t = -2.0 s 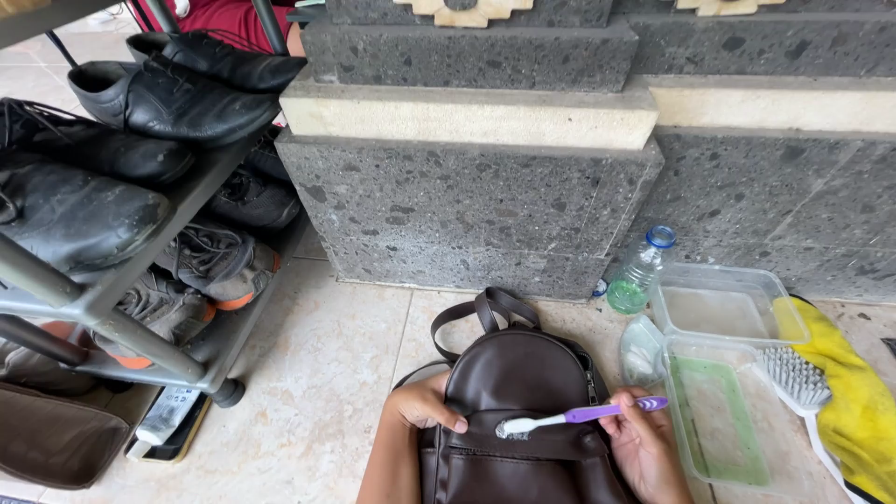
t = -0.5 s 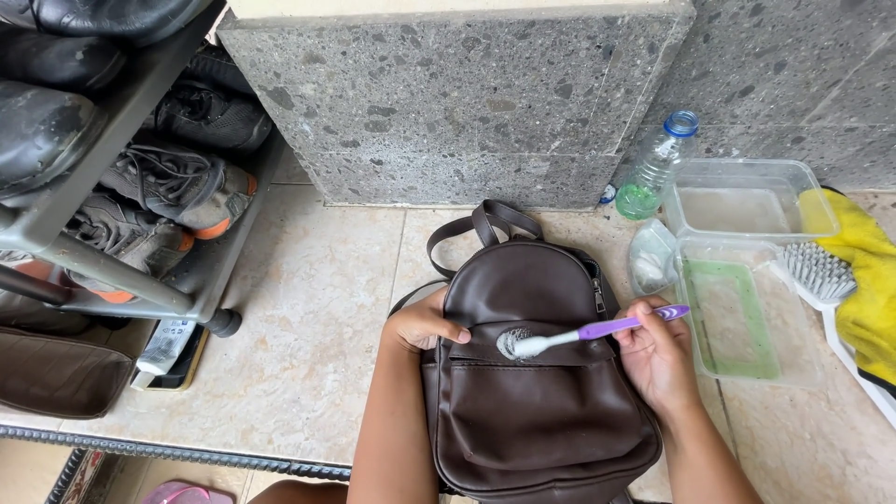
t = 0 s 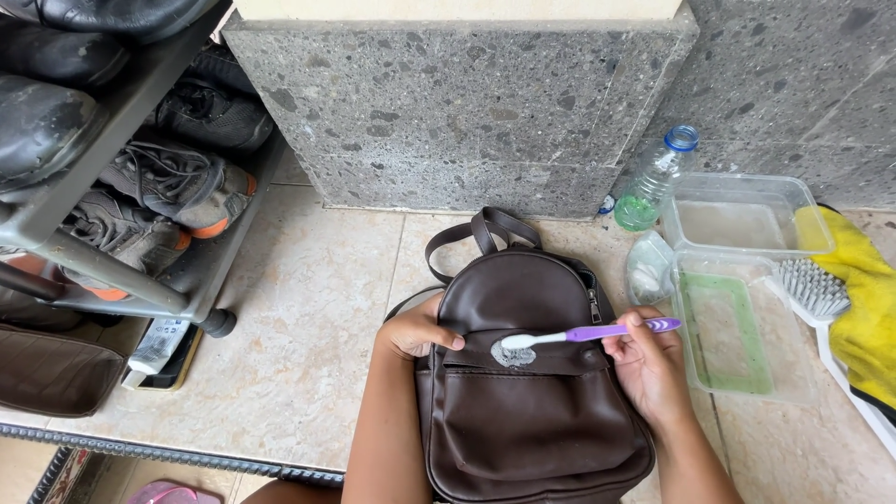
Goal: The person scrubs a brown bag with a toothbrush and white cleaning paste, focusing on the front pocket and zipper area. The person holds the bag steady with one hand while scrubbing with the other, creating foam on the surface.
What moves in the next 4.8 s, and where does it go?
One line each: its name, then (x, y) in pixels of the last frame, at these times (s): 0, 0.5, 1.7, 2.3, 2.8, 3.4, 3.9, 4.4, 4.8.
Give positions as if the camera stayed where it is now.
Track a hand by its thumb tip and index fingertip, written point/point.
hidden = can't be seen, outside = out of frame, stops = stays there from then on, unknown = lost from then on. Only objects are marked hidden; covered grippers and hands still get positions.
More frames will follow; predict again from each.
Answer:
purple and white toothbrush: (591, 332) (586, 342) (590, 333) (600, 333) (582, 336) (574, 338) (562, 347) stops
left hand: (460, 346)/(482, 302) (454, 343)/(476, 305) (460, 343)/(480, 304) (459, 344)/(482, 304) (462, 343)/(483, 311) (465, 357)/(493, 309) (468, 359)/(494, 307) (460, 356)/(489, 311) (478, 300)/(491, 313)
right hand: (631, 319)/(625, 322) (626, 323)/(621, 329) (632, 319)/(628, 324) (643, 316)/(639, 326) (620, 327)/(616, 326) (611, 333)/(623, 330) (599, 339)/(606, 337) (604, 340)/(612, 341) (607, 338)/(615, 339)

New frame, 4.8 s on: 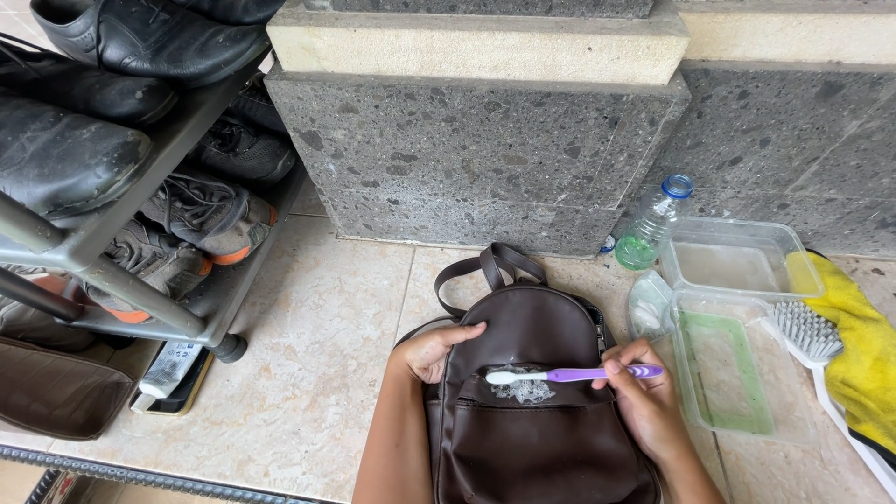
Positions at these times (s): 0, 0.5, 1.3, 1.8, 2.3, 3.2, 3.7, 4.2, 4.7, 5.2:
purple and white toothbrush: (574, 374) (578, 375) (562, 375) (578, 391) (595, 386) (596, 381) (601, 368) (583, 371) (586, 375) (589, 363)
right hand: (612, 368)/(619, 370) (616, 368)/(622, 370) (602, 374)/(616, 378) (610, 383)/(634, 388) (624, 375)/(647, 380) (633, 361)/(630, 366) (644, 356)/(643, 365) (622, 362)/(616, 360) (627, 360)/(621, 362) (630, 355)/(623, 355)

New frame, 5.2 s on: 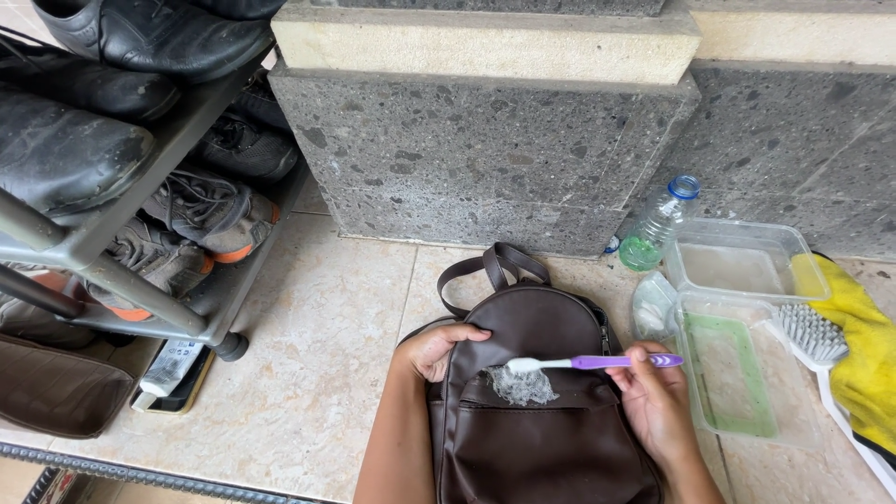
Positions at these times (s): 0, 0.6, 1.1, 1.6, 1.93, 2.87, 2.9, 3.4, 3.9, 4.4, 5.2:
purple and white toothbrush: (594, 363) (606, 369) (686, 357) (675, 360) (674, 361) (722, 376) (722, 376) (699, 380) (581, 388) (554, 393) (557, 382)
right hand: (636, 356)/(629, 355) (650, 354)/(649, 360) (699, 367)/(703, 393) (687, 366)/(688, 387) (681, 363)/(684, 385) (707, 372)/(727, 373) (705, 370)/(725, 372) (739, 406)/(732, 385) (613, 382)/(615, 378) (586, 391)/(589, 394) (592, 391)/(594, 390)

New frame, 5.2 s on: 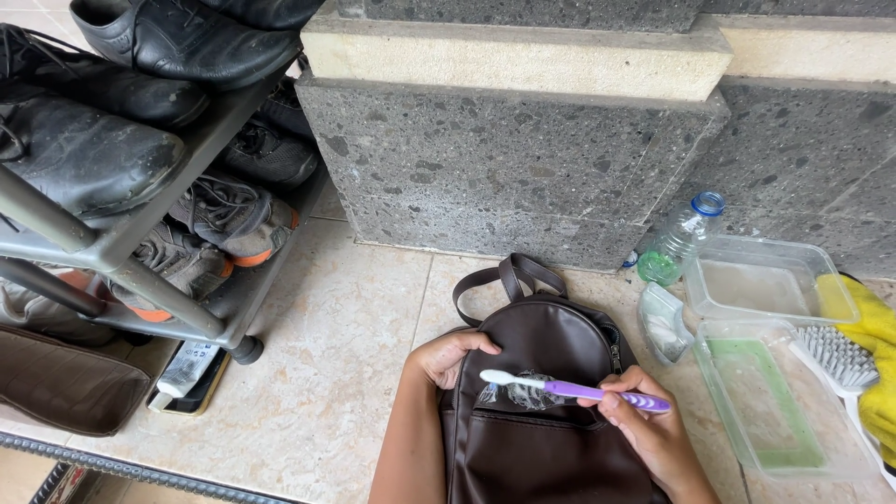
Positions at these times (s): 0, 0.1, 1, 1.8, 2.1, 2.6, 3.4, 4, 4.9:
purple and white toothbrush: (574, 391) (572, 401) (582, 399) (598, 399) (574, 390) (569, 365) (577, 381) (561, 435) (566, 380)
right hand: (610, 401)/(612, 400) (605, 406)/(613, 407) (614, 403)/(624, 404) (628, 399)/(640, 406) (606, 396)/(598, 381) (588, 361)/(580, 360) (596, 377)/(588, 375) (575, 456)/(582, 481) (585, 377)/(574, 374)

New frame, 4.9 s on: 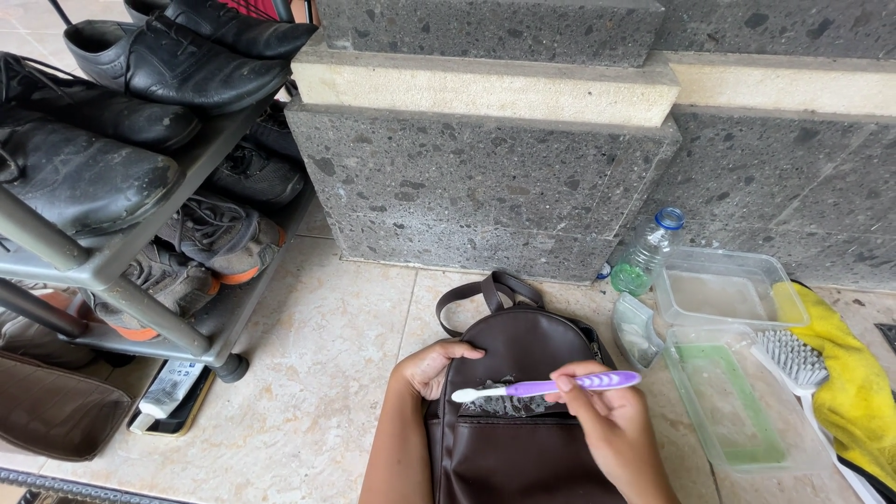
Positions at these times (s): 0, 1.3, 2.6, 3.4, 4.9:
purple and white toothbrush: (543, 386) (554, 396) (574, 401) (672, 375) (743, 405)
right hand: (561, 383)/(551, 380) (571, 389)/(564, 389) (589, 399)/(583, 397) (669, 385)/(672, 387) (739, 414)/(746, 429)

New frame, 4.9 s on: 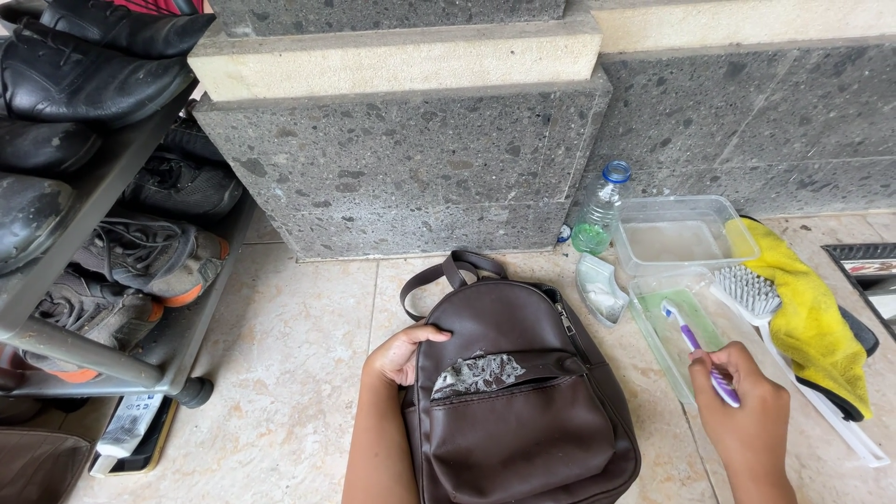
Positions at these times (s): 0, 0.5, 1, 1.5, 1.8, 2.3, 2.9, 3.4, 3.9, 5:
purple and white toothbrush: (699, 353) (690, 357) (715, 356) (746, 359) (687, 356) (574, 337) (576, 350) (571, 351) (582, 347) (590, 352)
left hand: (448, 339)/(463, 341) (447, 339)/(464, 339) (440, 322)/(458, 328) (440, 322)/(459, 328) (440, 336)/(454, 338) (439, 345)/(456, 343) stops
right hand: (695, 362)/(703, 375) (688, 367)/(696, 381) (719, 362)/(724, 371) (764, 364)/(763, 385) (727, 367)/(727, 374) (602, 313)/(600, 324) (601, 327)/(594, 340) (595, 330)/(595, 336) (606, 319)/(597, 336) (617, 327)/(610, 349)

